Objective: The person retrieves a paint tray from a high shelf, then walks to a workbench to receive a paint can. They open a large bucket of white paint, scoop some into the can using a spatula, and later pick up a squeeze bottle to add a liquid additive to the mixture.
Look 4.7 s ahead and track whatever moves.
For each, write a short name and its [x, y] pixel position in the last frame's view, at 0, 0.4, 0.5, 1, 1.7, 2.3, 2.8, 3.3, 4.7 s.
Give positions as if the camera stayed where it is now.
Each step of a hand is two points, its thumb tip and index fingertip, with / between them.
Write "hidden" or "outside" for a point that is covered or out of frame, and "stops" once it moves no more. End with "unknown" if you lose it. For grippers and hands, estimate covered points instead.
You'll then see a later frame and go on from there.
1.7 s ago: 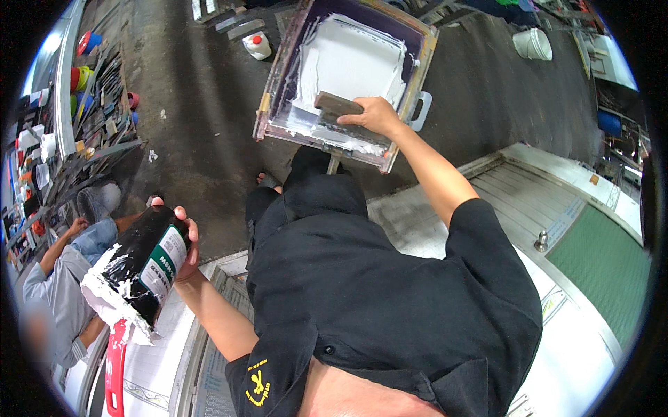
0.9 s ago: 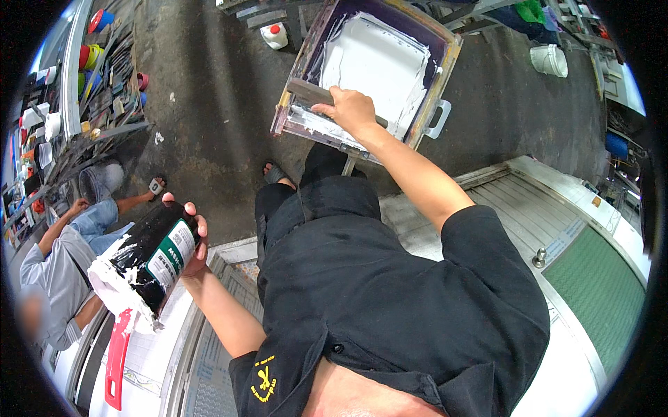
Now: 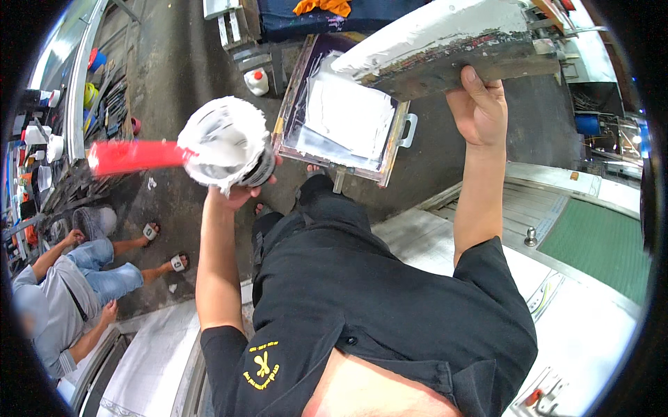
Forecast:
black ink can with green and white label: [232, 148] [271, 113] [273, 109] [294, 127] [173, 179] [148, 258] [163, 237] [309, 86] [299, 70]
red-handled spatula: [167, 154] [218, 62] [223, 51] [243, 53] [97, 194] [93, 276] [101, 251] [285, 36] [249, 7]
wooden squeegee: [449, 54] [448, 117] [415, 176] [347, 115] [443, 94] [386, 111] [403, 104] [508, 37] hidden
left hand: [229, 145]/[266, 136] [247, 108]/[302, 134] [251, 104]/[306, 134] [277, 105]/[332, 156] [179, 142]/[237, 133] [155, 226]/[187, 191] [158, 206]/[195, 176] [270, 75]/[319, 94] [253, 58]/[319, 82]
right hand: [471, 74]/[471, 52] [432, 119]/[475, 50] [408, 141]/[441, 79] [398, 124]/[407, 63] [434, 108]/[442, 99] [383, 110]/[392, 113] [409, 110]/[409, 103] [497, 92]/[511, 53] [522, 79]/[503, 70]

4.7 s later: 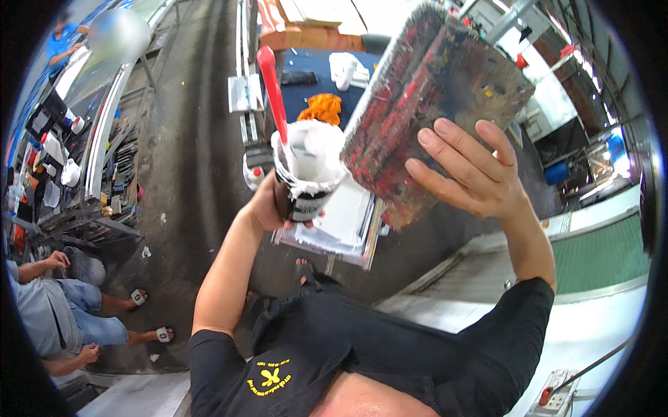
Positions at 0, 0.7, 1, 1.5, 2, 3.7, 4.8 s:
black ink can with green and white label: [308, 172] [140, 298] [117, 325] [91, 340] [68, 354] hidden hidden
red-handled spatula: [280, 120] [115, 328] [89, 344] [63, 349] hidden hidden hidden
wooden squeegee: [433, 115] [327, 192] [322, 187] [314, 189] [297, 185] [286, 181] [286, 181]
left hand: [280, 159]/[323, 181] [136, 293]/[151, 262] [115, 337]/[114, 311] [90, 340]/[86, 319] [85, 353]/[86, 326] [196, 354]/[209, 357] [91, 400]/[91, 392]
right hand: [433, 165]/[417, 165] [338, 188]/[329, 187] [341, 159]/[328, 164] [324, 159]/[326, 162] [278, 187]/[300, 190] [213, 253]/[224, 258] [238, 271]/[247, 273]

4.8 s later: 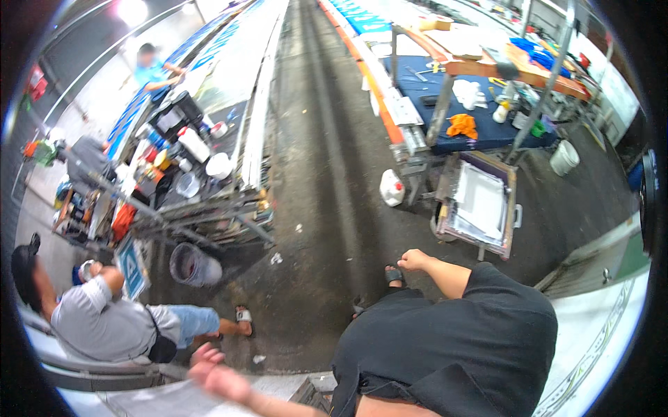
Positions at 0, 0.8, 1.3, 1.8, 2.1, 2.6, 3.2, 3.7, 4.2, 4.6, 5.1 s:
black ink can with green and white label: [90, 271] [90, 271] [90, 271] [90, 271] [90, 271] [90, 271] [90, 271] [179, 293] [450, 204] [568, 174] [614, 142]
red-handled spatula: hidden hidden hidden hidden hidden hidden [149, 295] [169, 311] [325, 227] [496, 167] [576, 147]
left hand: [215, 374]/[217, 366] [297, 327]/[306, 310] [321, 314]/[329, 312] [322, 314]/[330, 314] [303, 328]/[312, 321] [230, 369]/[247, 351] [264, 324]/[251, 332] [204, 281]/[186, 294] [402, 232]/[380, 217] [515, 213]/[510, 195] [580, 180]/[575, 165]
right hand: [398, 263]/[405, 266] [433, 279]/[437, 286] [414, 265]/[420, 270] [419, 271]/[426, 276] [424, 275]/[431, 281] [423, 274]/[431, 284] [422, 261]/[431, 264] [452, 275]/[456, 282] [489, 313]/[486, 320] [544, 298]/[539, 304] [565, 272]/[561, 279]

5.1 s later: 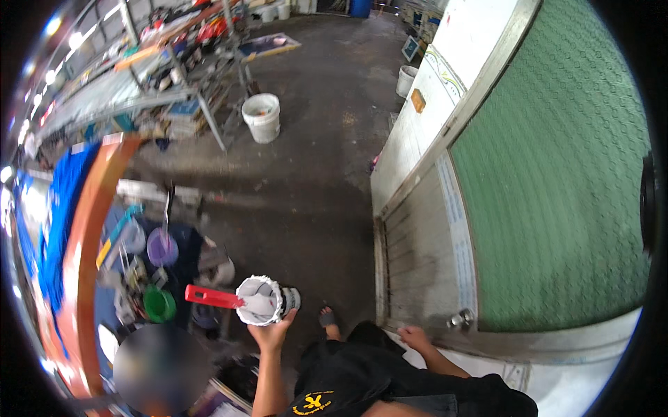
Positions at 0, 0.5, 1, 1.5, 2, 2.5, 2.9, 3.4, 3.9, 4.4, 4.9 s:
black ink can with green and white label: [267, 301] [277, 116] [279, 58] [300, 27] [297, 19] [300, 0] [291, 0] outside outside outside outside
red-handled spatula: [230, 300] [251, 101] [264, 50] [289, 19] [287, 14] outside outside outside outside outside outside
left hand: [294, 313]/[265, 293] [291, 131]/[273, 122] [289, 68]/[277, 65] [306, 34]/[297, 32] [303, 23]/[294, 22] [304, 4]/[298, 3] [296, 4]/[288, 5] outside outside outside outside
right hand: [398, 333]/[400, 336] [381, 241]/[385, 249] [358, 109]/[361, 115] [364, 106]/[366, 112] [353, 39]/[354, 42] [342, 44]/[342, 46] [320, 14]/[319, 15] [317, 17]/[318, 18] [292, 4]/[293, 4] [304, 11]/[306, 11] [272, 7]/[273, 7]

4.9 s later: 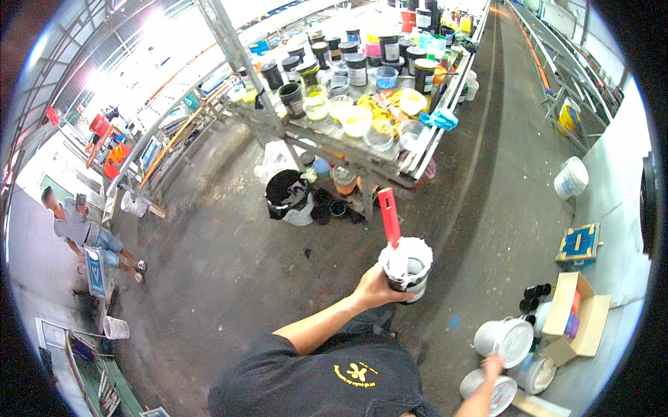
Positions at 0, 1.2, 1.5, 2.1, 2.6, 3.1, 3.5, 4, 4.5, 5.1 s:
black ink can with green and white label: [405, 270] [539, 124] [540, 114] [561, 121] [570, 127] [571, 127] [570, 128] [573, 141] [578, 149] [563, 147]
red-handled spatula: [392, 231] [529, 101] [531, 96] [561, 102] [569, 108] [569, 108] [566, 108] [569, 133] [585, 141] [591, 169]
white round bucket lid: [577, 173] [577, 173] [577, 173] [575, 174] [587, 162] [592, 179] [587, 184] [593, 173] stops
left hand: [411, 296]/[403, 257] [544, 134]/[538, 123] [544, 122]/[539, 114] [566, 126]/[556, 116] [576, 130]/[565, 123] [577, 131]/[566, 124] [576, 132]/[565, 126] [576, 147]/[572, 138] [574, 150]/[574, 141] [565, 151]/[560, 139]
right hand: [488, 352]/[484, 356] [581, 193]/[579, 198] [577, 171]/[577, 175] [573, 186]/[573, 186] [590, 173]/[589, 172] [596, 182]/[594, 184] [593, 187]/[592, 189] [599, 142]/[600, 143] [590, 144]/[590, 145] [594, 170]/[594, 172]

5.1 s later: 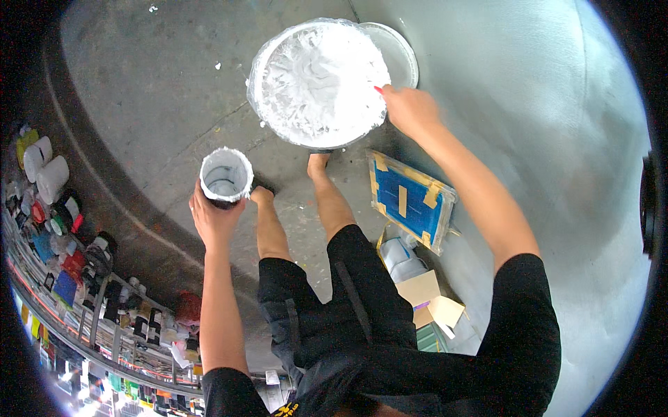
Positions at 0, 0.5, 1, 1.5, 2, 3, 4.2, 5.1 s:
black ink can with green and white label: [225, 178] [233, 190] [231, 167] [300, 129] [261, 118] [237, 175] [254, 153] [260, 156]
red-handled spatula: [376, 89] [323, 95] [353, 132] [395, 169] [425, 182] [348, 117] [392, 107] [399, 159]
left hand: [241, 200]/[199, 177] [249, 213]/[210, 186] [244, 192]/[203, 159] [280, 155]/[269, 98] [282, 153]/[242, 119] [253, 199]/[214, 170] [280, 178]/[242, 151] [263, 185]/[226, 146]
right hand: [391, 101]/[390, 97] [328, 99]/[331, 111] [363, 143]/[355, 153] [419, 193]/[414, 174] [465, 207]/[458, 185] [362, 132]/[354, 134] [416, 124]/[408, 112] [426, 163]/[416, 149]

